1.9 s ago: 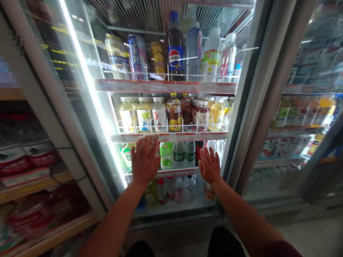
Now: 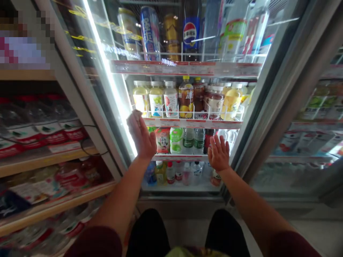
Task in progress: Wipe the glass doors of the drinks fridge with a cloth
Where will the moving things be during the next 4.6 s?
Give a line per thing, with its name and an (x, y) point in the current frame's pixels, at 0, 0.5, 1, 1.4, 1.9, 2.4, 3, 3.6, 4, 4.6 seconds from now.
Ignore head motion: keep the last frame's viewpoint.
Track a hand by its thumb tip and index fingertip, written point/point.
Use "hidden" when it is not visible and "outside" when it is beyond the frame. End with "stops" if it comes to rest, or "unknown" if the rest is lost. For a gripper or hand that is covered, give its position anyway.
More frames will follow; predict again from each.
small patterned cleaning cloth: (135, 120) (197, 148) (215, 147) (214, 148) (211, 151) (200, 152) (197, 140) (193, 140) (199, 134) (188, 149)
left hand: (157, 137)/(144, 122) (199, 172)/(196, 149) (165, 146)/(159, 133) stops
right hand: (208, 148)/(211, 139) (197, 163)/(200, 147) (211, 154)/(218, 142) (210, 153)/(206, 145) (210, 154)/(206, 145) (196, 156)/(191, 147) (190, 149)/(184, 140) (189, 149)/(183, 140) (190, 144)/(186, 133) (186, 153)/(177, 145)

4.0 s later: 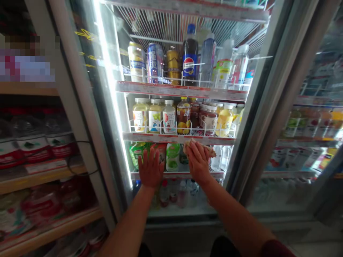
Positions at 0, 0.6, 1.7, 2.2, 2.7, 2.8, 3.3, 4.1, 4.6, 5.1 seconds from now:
small patterned cleaning cloth: (199, 151) (188, 166) (194, 146) (188, 144) (192, 138) (192, 141) (189, 155) (202, 142) (211, 151) (219, 169)
left hand: (163, 162)/(158, 151) (163, 163)/(158, 152) (163, 164)/(158, 152) (163, 164)/(158, 152) (163, 163)/(159, 151) (163, 163)/(159, 151) (152, 158)/(145, 146) stops
right hand: (190, 161)/(187, 150) (186, 171)/(177, 163) (185, 157)/(180, 147) (187, 151)/(184, 139) (189, 150)/(182, 141) (188, 154)/(181, 145) (186, 163)/(180, 154) (195, 154)/(191, 144) (205, 160)/(202, 152) (218, 173)/(214, 165)

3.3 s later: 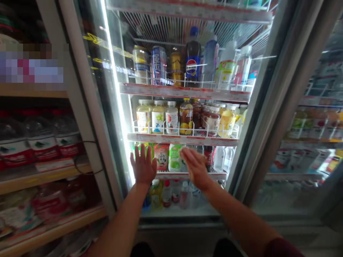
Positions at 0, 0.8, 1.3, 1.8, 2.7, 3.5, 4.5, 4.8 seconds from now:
small patterned cleaning cloth: (192, 155) (204, 142) (213, 152) (222, 170) (195, 169) (180, 156) (186, 161) (197, 171)
right hand: (188, 163)/(182, 154) (197, 154)/(194, 144) (207, 161)/(204, 152) (221, 174)/(216, 166) (194, 175)/(185, 168) (176, 163)/(167, 155) (183, 167)/(174, 159) (196, 172)/(187, 166)

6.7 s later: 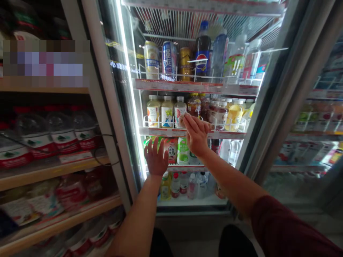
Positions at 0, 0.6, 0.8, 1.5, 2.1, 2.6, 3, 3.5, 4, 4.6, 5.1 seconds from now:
small patterned cleaning cloth: (194, 124) (174, 140) (173, 124) (174, 146) (207, 134) (242, 130) (247, 142) (243, 127) (199, 125) (161, 140) (160, 139)
left hand: (166, 151)/(163, 140) (154, 149)/(151, 138) (154, 149)/(150, 137) (154, 149)/(150, 137) (154, 148)/(148, 136) (155, 148)/(148, 136) (155, 148)/(148, 136) (154, 149)/(149, 136) (154, 149)/(150, 138) (154, 151)/(149, 139) (153, 143)/(151, 132)
right hand: (188, 136)/(185, 123) (169, 145)/(161, 134) (166, 135)/(159, 123) (169, 152)/(160, 145) (202, 143)/(195, 133) (233, 140)/(233, 129) (240, 150)/(243, 140) (236, 137)/(239, 124) (192, 136)/(188, 125) (156, 149)/(147, 136) (184, 148)/(178, 135)

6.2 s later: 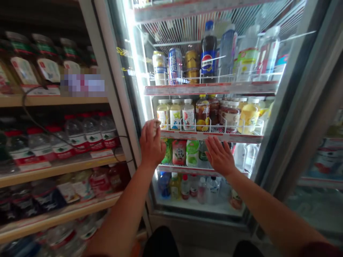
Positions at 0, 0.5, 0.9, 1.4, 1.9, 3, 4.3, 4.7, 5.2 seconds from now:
small patterned cleaning cloth: (152, 130) (176, 144) (181, 147) (184, 144) (179, 133) (183, 130) (165, 123) (153, 116) (147, 126)
left hand: (162, 137)/(161, 125) (176, 149)/(184, 138) (182, 155)/(190, 146) (187, 149)/(195, 138) (187, 140)/(192, 128) (187, 138)/(194, 126) (171, 137)/(175, 123) (163, 130)/(164, 116) (157, 138)/(156, 125)

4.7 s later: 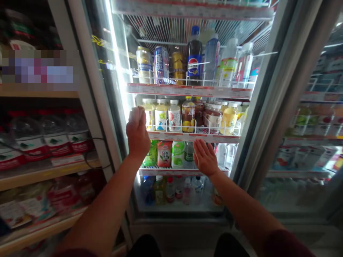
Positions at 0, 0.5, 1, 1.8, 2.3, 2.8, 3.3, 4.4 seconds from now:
small patterned cleaning cloth: (136, 117) (128, 127) (138, 131) (170, 114) (192, 112) (214, 137) (205, 153) (152, 133)
left hand: (147, 132)/(148, 117) (140, 141)/(139, 127) (149, 142)/(149, 128) (182, 134)/(180, 116) (204, 137)/(203, 118) (224, 154)/(225, 136) (213, 161)/(218, 147) (167, 149)/(161, 133)
right hand: (194, 153)/(193, 142) (194, 153)/(193, 142) (194, 153)/(193, 142) (198, 156)/(202, 146) (202, 159)/(202, 148) (220, 155)/(229, 145) stops

